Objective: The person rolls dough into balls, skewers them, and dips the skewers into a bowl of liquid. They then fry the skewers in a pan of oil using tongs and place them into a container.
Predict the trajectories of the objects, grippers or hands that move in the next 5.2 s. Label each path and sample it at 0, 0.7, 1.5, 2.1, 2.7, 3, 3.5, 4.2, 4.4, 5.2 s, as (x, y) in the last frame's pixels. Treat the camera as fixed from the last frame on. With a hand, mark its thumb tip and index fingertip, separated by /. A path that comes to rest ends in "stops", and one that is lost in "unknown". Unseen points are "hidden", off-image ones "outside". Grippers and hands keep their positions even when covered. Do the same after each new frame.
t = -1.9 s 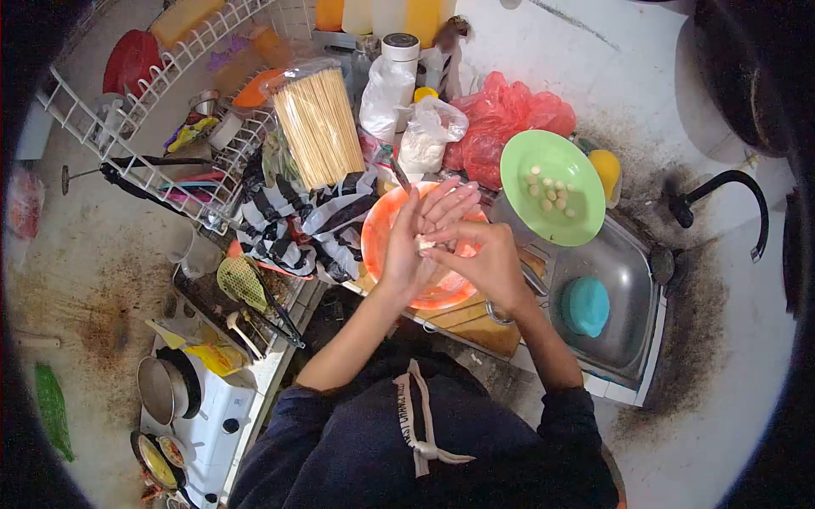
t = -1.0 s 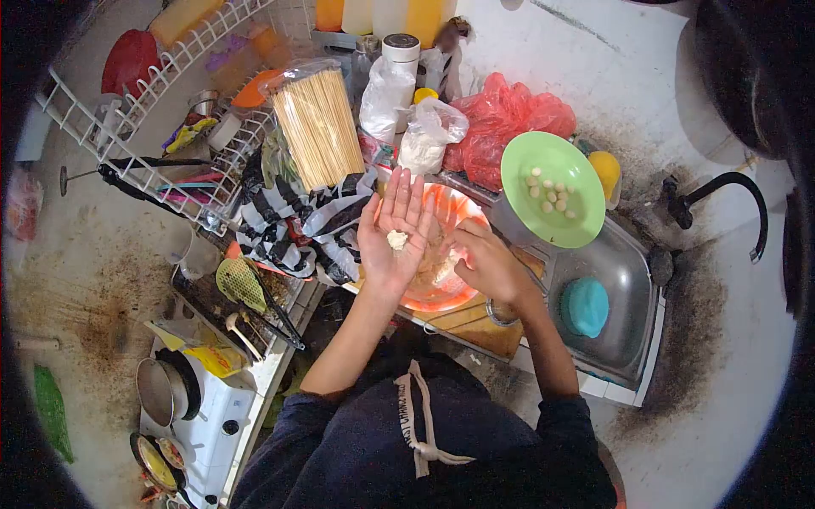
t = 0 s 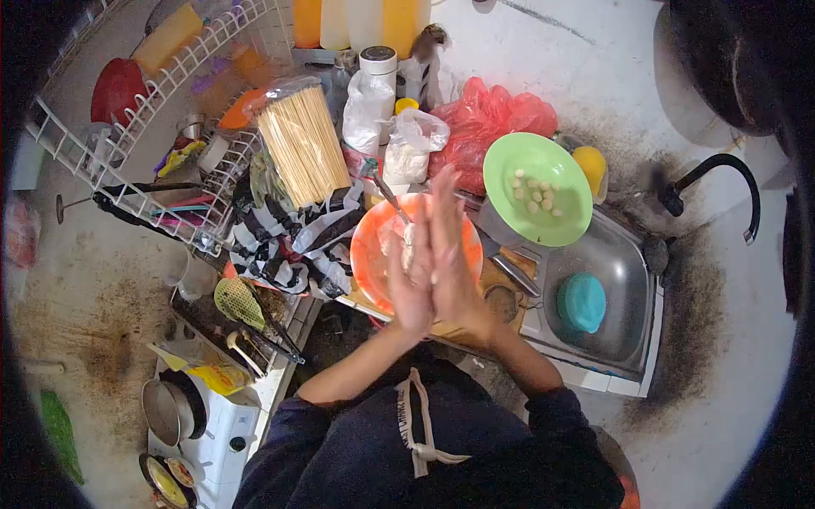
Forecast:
small white dough ball: (411, 268) (448, 287) hidden hidden hidden hidden (449, 281) (458, 284) (460, 284) (525, 234)
left hand: (404, 240)/(434, 211) (394, 250)/(437, 205) (439, 254)/(445, 221) (428, 298)/(431, 198) (396, 234)/(438, 191) (424, 236)/(456, 201) (392, 219)/(441, 172) (380, 216)/(432, 185) (420, 235)/(454, 202) (508, 182)/(533, 166)
right hand: (409, 250)/(443, 179) (423, 270)/(466, 187) (424, 265)/(458, 196) (489, 240)/(459, 200) (422, 324)/(457, 227) (453, 256)/(489, 200) (435, 288)/(486, 210) (411, 323)/(450, 229) (477, 278)/(485, 190) (528, 240)/(547, 159)

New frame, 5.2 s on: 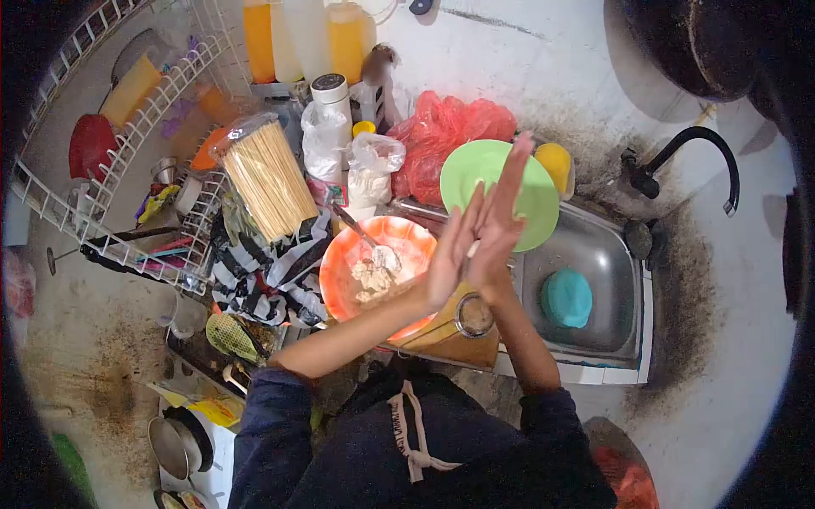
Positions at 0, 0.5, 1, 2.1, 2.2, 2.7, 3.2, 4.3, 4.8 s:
small white dough ball: (474, 248) hidden hidden (509, 164) (511, 166) (502, 168) (509, 173) (486, 183) (486, 183)
left hand: (449, 200)/(481, 176) (505, 128)/(519, 120) (499, 97)/(504, 99) (505, 170)/(508, 150) (507, 172)/(507, 155) (503, 176)/(500, 166) (504, 171)/(505, 168) (361, 280)/(358, 276) (399, 343)/(369, 272)
right hand: (472, 256)/(489, 169) (530, 132)/(545, 103) (520, 126)/(520, 108) (532, 133)/(518, 117) (533, 135)/(518, 120) (550, 134)/(535, 117) (563, 142)/(545, 124) (407, 279)/(405, 274) (403, 296)/(403, 292)

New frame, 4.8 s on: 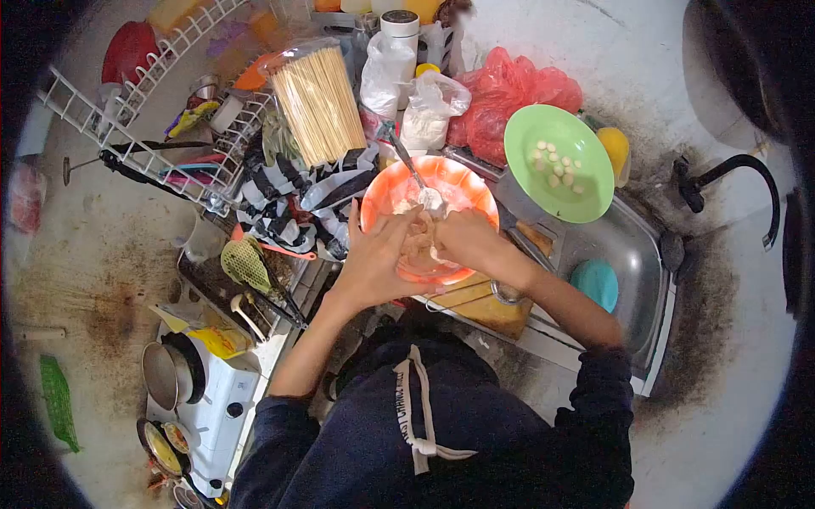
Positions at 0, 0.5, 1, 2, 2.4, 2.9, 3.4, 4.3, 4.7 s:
small white dough ball: hidden (435, 248) (428, 217) hidden hidden hidden hidden hidden hidden
left hand: (438, 292)/(421, 208) (436, 290)/(413, 208) (381, 177)/(398, 153) (416, 197)/(449, 146) (423, 196)/(451, 172) (382, 174)/(447, 145) (432, 201)/(463, 167) (421, 192)/(459, 170) unknown
right hand: (446, 244)/(446, 240) (450, 244)/(443, 244) (438, 223)/(426, 205) (393, 220)/(410, 144) (399, 212)/(425, 132) (399, 262)/(415, 178) (447, 194)/(470, 132) (421, 239)/(448, 164) (486, 234)/(500, 149)

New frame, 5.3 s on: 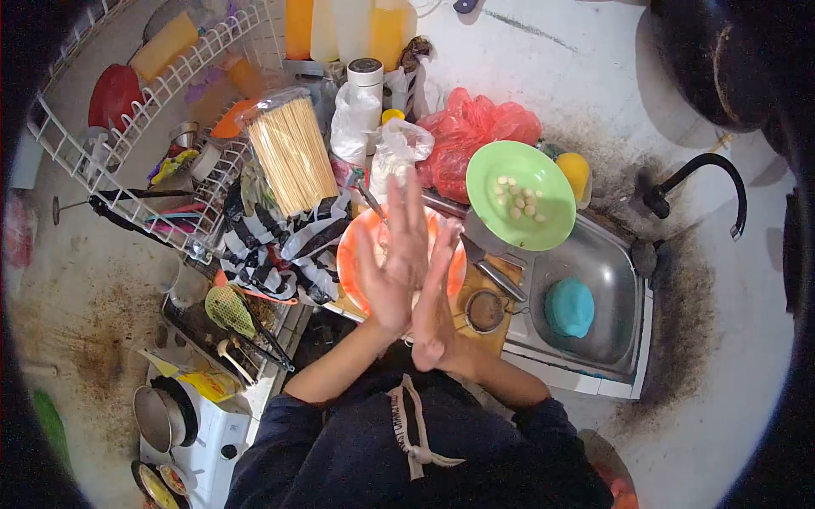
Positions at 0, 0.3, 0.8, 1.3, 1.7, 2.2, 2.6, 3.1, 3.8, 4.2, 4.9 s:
small white dough ball: hidden hidden (425, 295) (434, 289) (434, 288) (434, 286) (434, 284) (440, 273) (448, 259) (531, 178) hidden
left hand: (361, 229)/(407, 179) (368, 228)/(412, 180) (369, 239)/(424, 187) (393, 241)/(439, 209) (398, 239)/(438, 218) (384, 232)/(420, 202) (401, 259)/(414, 192) (397, 223)/(424, 190) (403, 201)/(451, 174) (515, 104)/(534, 110) (566, 172)/(562, 153)
right hand: (416, 306)/(457, 211) (420, 307)/(466, 209) (410, 287)/(463, 202) (397, 253)/(463, 188) (419, 257)/(458, 207) (428, 305)/(447, 223) (493, 260)/(468, 199) (440, 281)/(461, 208) (466, 245)/(486, 183) (544, 162)/(557, 121) (582, 150)/(587, 113)

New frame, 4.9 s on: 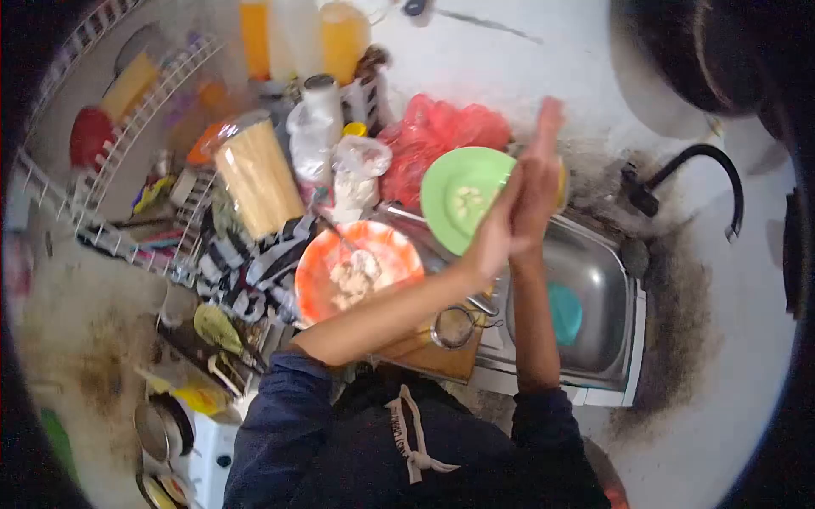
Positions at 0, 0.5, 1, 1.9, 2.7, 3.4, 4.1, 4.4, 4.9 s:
black-handled metal tongs: (244, 346) (244, 346) (244, 346) (227, 346) (160, 419) (151, 505) (152, 508) stops
left hand: (512, 184)/(516, 160) (364, 428)/(363, 358) (206, 455)/(192, 429) (215, 469)/(216, 463) outside outside outside stops
right hand: (526, 158)/(537, 112) (324, 344)/(322, 257) (219, 477)/(198, 440) (256, 381)/(255, 352) (186, 467)/(187, 441) (145, 508)/(147, 494) outside/(147, 500) outside/(144, 505) outside/(144, 506)

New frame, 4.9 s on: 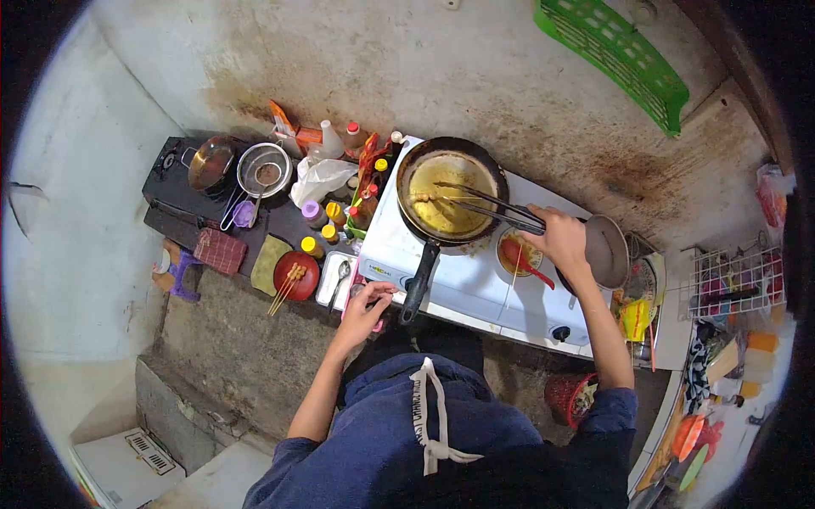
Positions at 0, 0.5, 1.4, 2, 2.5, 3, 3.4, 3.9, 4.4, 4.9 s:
black-handled metal tongs: (493, 207) (485, 214) (488, 223) (486, 219) (482, 215) (482, 227) (484, 225) (483, 224) (477, 207) (471, 195)
bamboo skewer of dough balls: (443, 200) (441, 198) (441, 197) (441, 202) (441, 201) (444, 202) (445, 201) (437, 190) stops
left hand: (389, 298)/(392, 290) (391, 300)/(394, 291) (397, 305)/(396, 293) (400, 306)/(401, 303) (405, 307)/(404, 288) (408, 309)/(400, 287) (409, 308)/(401, 285) (399, 295)/(398, 284) (396, 298)/(395, 287) (394, 302)/(392, 289)
right hand: (524, 236)/(532, 209) (517, 241)/(525, 217) (519, 252)/(528, 228) (512, 248)/(522, 226) (511, 245)/(521, 224) (512, 257)/(523, 236) (512, 258)/(522, 236) (512, 257)/(522, 236) (501, 235)/(512, 214) (498, 220)/(507, 197)

